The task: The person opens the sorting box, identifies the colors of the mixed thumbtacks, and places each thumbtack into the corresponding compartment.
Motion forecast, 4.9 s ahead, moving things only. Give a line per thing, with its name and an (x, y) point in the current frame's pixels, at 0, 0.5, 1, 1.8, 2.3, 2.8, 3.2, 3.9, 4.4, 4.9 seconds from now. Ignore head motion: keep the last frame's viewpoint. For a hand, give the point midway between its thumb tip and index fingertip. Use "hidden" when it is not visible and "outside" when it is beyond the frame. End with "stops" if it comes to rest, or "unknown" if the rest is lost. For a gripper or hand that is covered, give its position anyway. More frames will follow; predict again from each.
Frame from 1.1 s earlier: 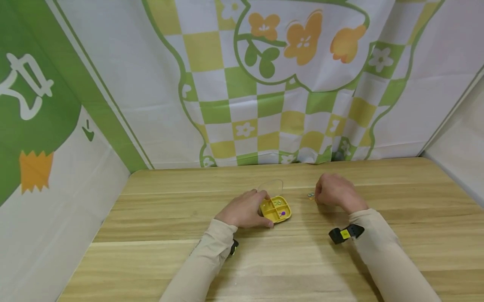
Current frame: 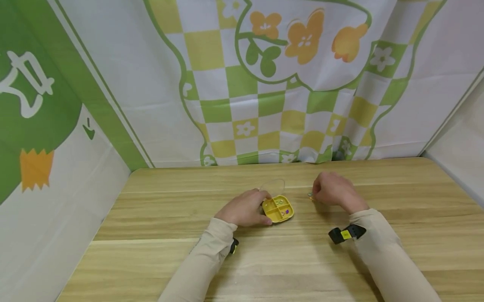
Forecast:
yellow thumbtack: (313, 199) (303, 196) (296, 197) (286, 204) (279, 210) hidden hidden hidden hidden (274, 216)
right hand: (307, 196) (296, 195) (290, 196) (279, 204) (273, 208) (268, 213) (267, 214) (266, 215) (266, 214) (271, 208)

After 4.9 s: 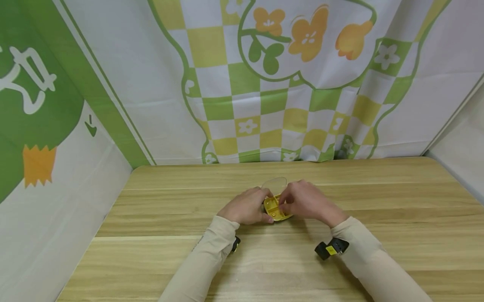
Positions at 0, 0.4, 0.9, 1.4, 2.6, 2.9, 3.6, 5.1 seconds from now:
yellow thumbtack: hidden hidden hidden hidden hidden hidden (312, 195) (297, 189)
right hand: (272, 206) (281, 198) (292, 191) (304, 190) (307, 195) (307, 195) (307, 195) (290, 188)

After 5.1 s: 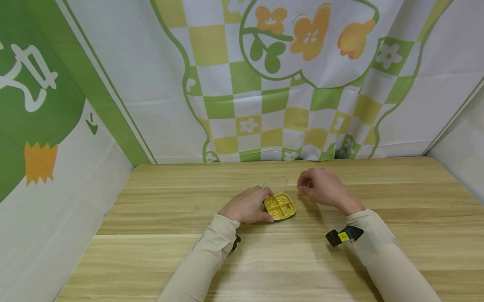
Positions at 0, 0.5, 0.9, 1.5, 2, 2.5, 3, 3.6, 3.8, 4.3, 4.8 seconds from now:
yellow thumbtack: (298, 189) (293, 190) (289, 193) (283, 200) (278, 208) hidden hidden hidden hidden hidden (278, 212)
right hand: (291, 187) (287, 189) (283, 192) (276, 199) (272, 207) (270, 211) (269, 212) (269, 212) (269, 212) (271, 208) (276, 203)

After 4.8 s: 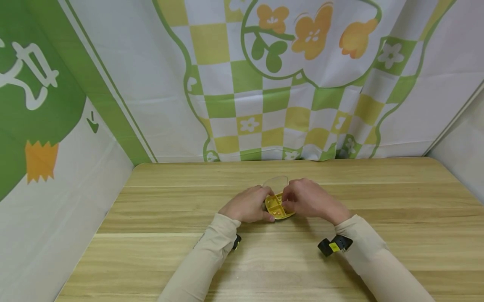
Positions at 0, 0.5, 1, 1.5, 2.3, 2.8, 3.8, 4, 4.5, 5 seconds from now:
right hand: (277, 203) (281, 198) (287, 195) (297, 188) (306, 190) stops

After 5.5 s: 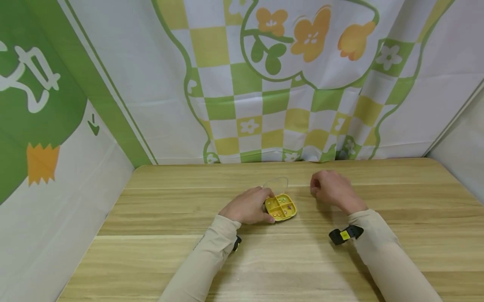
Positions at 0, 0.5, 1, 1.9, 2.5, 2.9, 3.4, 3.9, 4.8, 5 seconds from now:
silver thumbtack: (312, 193) (308, 189) (304, 189) (295, 194) (289, 196) (284, 200) (278, 202) (275, 202) hidden hidden
right hand: (307, 189) (301, 188) (297, 188) (288, 193) (282, 197) (277, 200) (272, 201) (268, 202) stops

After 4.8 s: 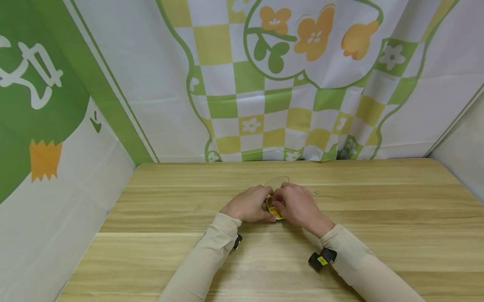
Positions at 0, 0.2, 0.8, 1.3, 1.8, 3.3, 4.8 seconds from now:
right hand: (267, 202) (267, 201) (266, 201) (266, 201) (266, 201) (280, 195) (295, 189)

